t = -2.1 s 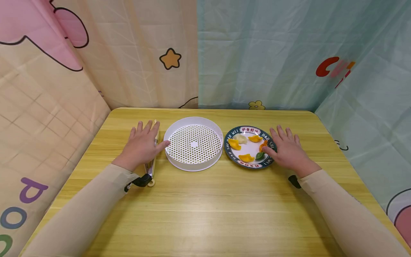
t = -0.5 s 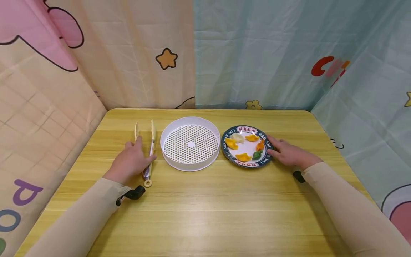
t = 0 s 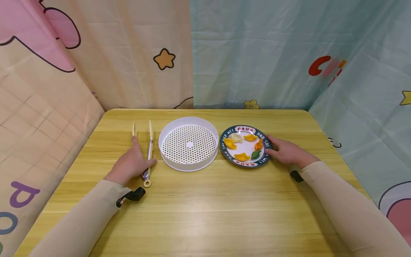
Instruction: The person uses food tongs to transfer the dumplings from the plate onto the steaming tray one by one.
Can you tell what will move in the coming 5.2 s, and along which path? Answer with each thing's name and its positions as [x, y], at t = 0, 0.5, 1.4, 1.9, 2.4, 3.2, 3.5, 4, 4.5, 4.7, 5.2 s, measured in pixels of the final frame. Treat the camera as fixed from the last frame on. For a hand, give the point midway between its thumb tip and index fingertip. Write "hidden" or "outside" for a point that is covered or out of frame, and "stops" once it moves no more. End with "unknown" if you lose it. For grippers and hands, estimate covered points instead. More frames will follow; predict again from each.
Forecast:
metal tongs with cream tips: [146, 151] [141, 150] [214, 162] [220, 164] [222, 166] [220, 165] [220, 165] [220, 164] [220, 165] [219, 163] [208, 152]
yellow dumpling: [242, 156] [242, 156] [242, 156] [242, 156] [242, 156] [242, 156] [241, 156] [243, 157] [242, 156] [243, 154] [236, 139]
left hand: [142, 149] [137, 154] [208, 171] [217, 177] [218, 177] [216, 174] [215, 174] [215, 173] [214, 175] [214, 174] [200, 165]

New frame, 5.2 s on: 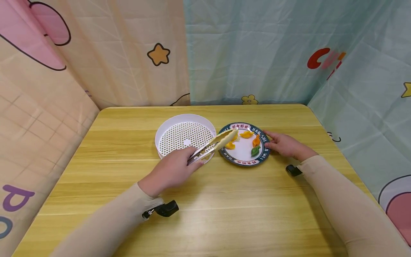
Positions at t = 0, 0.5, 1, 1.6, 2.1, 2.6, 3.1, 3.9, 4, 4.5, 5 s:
metal tongs with cream tips: [203, 153] [173, 145] [166, 148] [167, 149] [167, 148] [172, 145] [202, 150] [207, 148] stops
yellow dumpling: [234, 136] [201, 127] [191, 132] stops
left hand: [198, 164] [169, 157] [164, 155] [163, 156] [163, 156] [170, 155] [198, 160] [202, 157] stops

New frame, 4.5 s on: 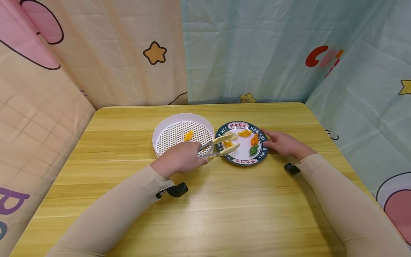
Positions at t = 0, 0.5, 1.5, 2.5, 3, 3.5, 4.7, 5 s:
metal tongs with cream tips: [207, 151] [207, 150] [206, 150] [207, 151] [206, 152] [204, 146] [173, 145] [172, 147]
yellow dumpling: [227, 144] [227, 144] [228, 144] [229, 145] [229, 146] [231, 141] [201, 134] [199, 138]
left hand: [203, 159] [201, 159] [200, 159] [202, 160] [202, 159] [200, 155] [169, 153] [168, 155]

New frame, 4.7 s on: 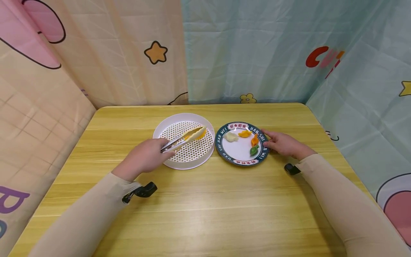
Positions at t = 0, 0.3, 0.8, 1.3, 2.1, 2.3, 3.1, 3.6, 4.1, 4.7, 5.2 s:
metal tongs with cream tips: [173, 145] [172, 147] [171, 149] [171, 149] [171, 149] [171, 149] [184, 141] [202, 137] [204, 137] [206, 138] [207, 140]
left hand: [169, 153] [168, 155] [167, 154] [167, 154] [168, 154] [167, 155] [180, 150] [197, 146] [199, 146] [201, 147] [202, 149]

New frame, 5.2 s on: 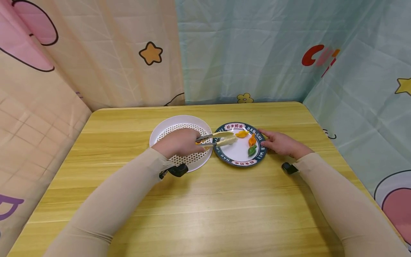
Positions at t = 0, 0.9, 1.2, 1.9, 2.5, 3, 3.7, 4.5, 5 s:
metal tongs with cream tips: [204, 141] [204, 142] [204, 141] [197, 133] [173, 129] [154, 137] [150, 143] [154, 143] [193, 155]
white dumpling: [229, 138] [230, 140] [230, 140] [228, 124] [204, 111] [182, 118] [175, 132] stops
left hand: [199, 150] [200, 150] [200, 150] [193, 143] [169, 140] [152, 147] [147, 153] [152, 151] [188, 166]

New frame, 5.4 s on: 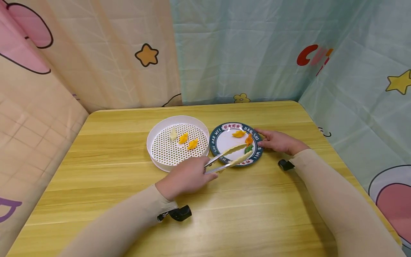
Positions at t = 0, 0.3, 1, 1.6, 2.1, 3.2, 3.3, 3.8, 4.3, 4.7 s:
metal tongs with cream tips: [218, 163] [222, 165] [222, 165] [223, 164] [223, 162] [220, 159] [221, 159] [221, 160] [220, 158] [204, 153]
green dumpling: [249, 149] [249, 149] [249, 149] [249, 149] [249, 149] [249, 149] [249, 149] [248, 149] [249, 144] [235, 135]
left hand: [211, 175] [217, 174] [217, 173] [218, 172] [217, 170] [214, 169] [215, 169] [215, 169] [214, 166] [198, 165]

